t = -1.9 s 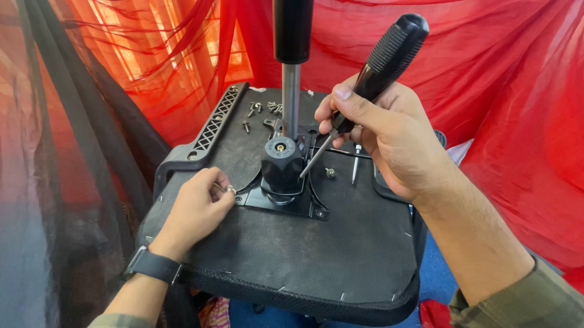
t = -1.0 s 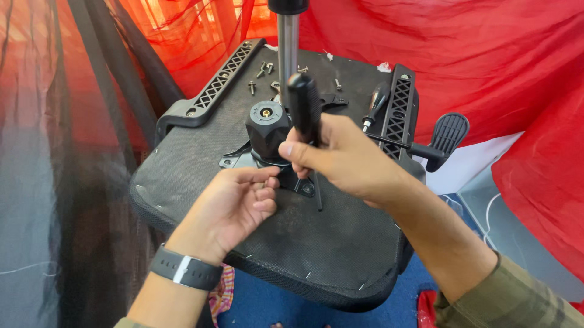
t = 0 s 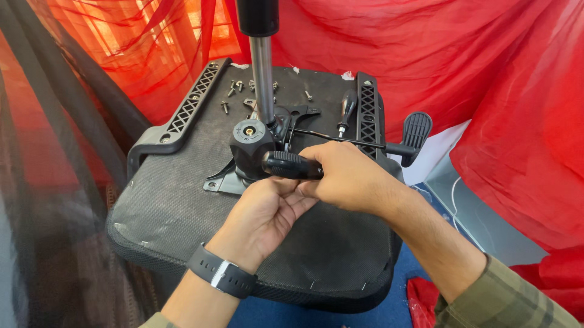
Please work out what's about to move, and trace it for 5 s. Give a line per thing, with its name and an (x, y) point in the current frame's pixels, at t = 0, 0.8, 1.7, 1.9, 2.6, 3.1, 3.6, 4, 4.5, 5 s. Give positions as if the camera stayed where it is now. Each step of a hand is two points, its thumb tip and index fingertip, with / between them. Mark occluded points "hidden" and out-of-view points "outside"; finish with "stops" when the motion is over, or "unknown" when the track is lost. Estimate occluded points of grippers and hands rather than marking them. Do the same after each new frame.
large screwdriver with black ribbed handle: (306, 168) (348, 136) (340, 137) (334, 140) (320, 178) (318, 164) (302, 164) (295, 168) (299, 170) (302, 177)
chair tilt mechanism with gas lift cylinder: (268, 125) (268, 125) (268, 125) (268, 125) (268, 125) (268, 125) (256, 128) (250, 121) (234, 110) (240, 105)
left hand: (293, 177)/(308, 171) (319, 158)/(325, 152) (324, 154)/(328, 151) (324, 156)/(328, 151) (224, 130)/(227, 125) (246, 99)/(237, 94) (277, 77)/(268, 95) (273, 62)/(257, 81) (252, 56)/(236, 71) (258, 52)/(240, 67)
right hand: (305, 192)/(298, 171) (344, 153)/(344, 142) (341, 160)/(336, 145) (339, 161)/(339, 146) (339, 177)/(323, 166) (326, 176)/(328, 166) (313, 173)/(309, 152) (305, 181)/(299, 142) (312, 184)/(303, 146) (313, 190)/(306, 151)

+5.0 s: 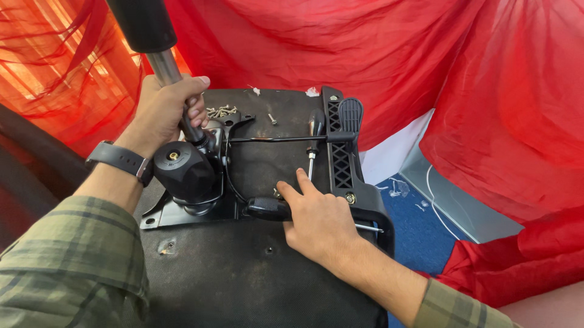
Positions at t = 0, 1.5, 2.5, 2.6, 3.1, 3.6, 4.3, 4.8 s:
large screwdriver with black ribbed handle: (278, 210) (334, 164) (373, 113) (366, 113) (374, 109) (372, 119) (360, 128) (371, 130)
chair tilt mechanism with gas lift cylinder: (197, 139) (228, 125) stops
left hand: (207, 80)/(188, 100) (307, 208)/(287, 193) (317, 210)/(292, 176) (320, 215)/(291, 185) (330, 227)/(291, 214) (374, 268)/(330, 214) (355, 268)/(331, 207) (359, 270)/(333, 205)
right hand: (292, 223)/(280, 180) (335, 181)/(342, 178) (363, 125)/(352, 110) (360, 129)/(352, 107) (358, 126)/(365, 78) (348, 134)/(372, 80) (353, 138)/(351, 102) (352, 152)/(353, 128)

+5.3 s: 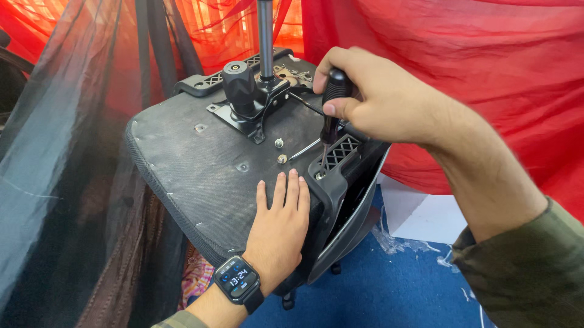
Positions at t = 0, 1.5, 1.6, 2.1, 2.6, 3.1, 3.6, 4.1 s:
large screwdriver with black ribbed handle: (333, 105) (339, 124) (337, 126) (325, 129) (315, 129) (326, 129) (319, 124) (325, 119)
left hand: (292, 246)/(303, 178) (284, 249)/(304, 178) (284, 245)/(304, 179) (281, 241)/(303, 185) (284, 235)/(305, 185) (284, 237)/(307, 186) (279, 237)/(303, 187) (279, 234)/(305, 183)
right hand: (324, 110)/(318, 84) (319, 99)/(333, 88) (318, 101)/(332, 88) (305, 103)/(326, 93) (297, 115)/(314, 99) (316, 124)/(326, 86) (298, 106)/(315, 70) (314, 108)/(320, 71)

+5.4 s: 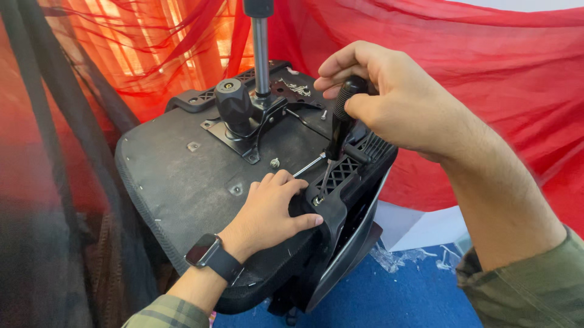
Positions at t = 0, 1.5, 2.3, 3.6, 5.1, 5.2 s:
large screwdriver with black ribbed handle: (341, 126) (327, 125) (332, 124) (352, 129) (356, 133) (346, 139)
silver bolt with washer: (318, 200) (328, 197) (331, 199) (343, 202) (346, 202) (336, 200)
left hand: (320, 223)/(306, 188) (324, 172)/(324, 166) (331, 162)/(333, 146) (316, 197)/(308, 183) (308, 193)/(309, 185) (307, 192)/(309, 185)
right hand: (341, 102)/(319, 76) (318, 143)/(309, 118) (330, 139)/(320, 100) (332, 150)/(319, 74) (350, 145)/(334, 137) (332, 128)/(320, 90)

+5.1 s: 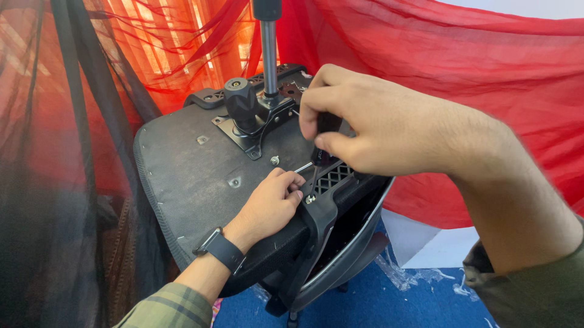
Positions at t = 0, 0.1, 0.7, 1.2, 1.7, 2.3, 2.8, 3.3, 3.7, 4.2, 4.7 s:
large screwdriver with black ribbed handle: (325, 133) (325, 141) (319, 133) (322, 123) (326, 141) (330, 149) (314, 136) (316, 131) (315, 157) (322, 146) (327, 130)
left hand: (300, 195)/(303, 187) (299, 194)/(303, 187) (297, 195)/(300, 188) (298, 193)/(299, 187) (299, 192)/(299, 186) (299, 193)/(299, 187) (302, 196)/(299, 180) (307, 202)/(309, 191) (310, 200)/(308, 193) (312, 203)/(312, 194) (319, 200)/(311, 193)
right hand: (317, 144)/(305, 135) (310, 128)/(303, 93) (336, 135)/(295, 106) (293, 139)/(299, 73) (315, 119)/(337, 111) (322, 109)/(366, 108) (296, 155)/(282, 141) (300, 137)/(310, 115) (299, 131)/(340, 108) (309, 123)/(322, 121) (305, 142)/(299, 105)

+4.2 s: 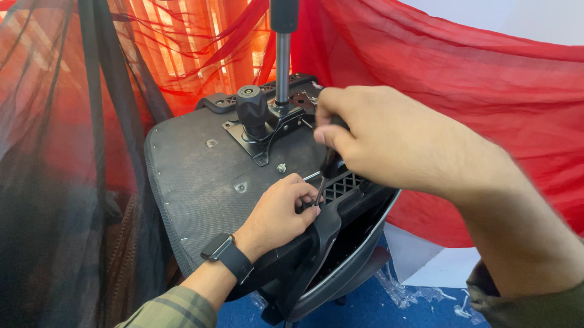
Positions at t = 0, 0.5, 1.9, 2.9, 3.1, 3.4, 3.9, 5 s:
large screwdriver with black ribbed handle: (331, 157) (338, 142) (343, 149) (360, 160) (368, 150) (418, 75) hidden hidden
left hand: (317, 212)/(318, 203) (325, 210)/(316, 202) (332, 207)/(320, 201) (328, 211)/(322, 202) (321, 209)/(322, 204) (323, 204)/(314, 199) (328, 199)/(307, 206) (320, 215)/(309, 205)
right hand: (320, 133)/(333, 132) (316, 152)/(311, 116) (322, 153)/(321, 137) (364, 152)/(375, 143) (369, 148)/(361, 132) (478, 49)/(464, 59) outside/(564, 49) (571, 40)/(530, 57)

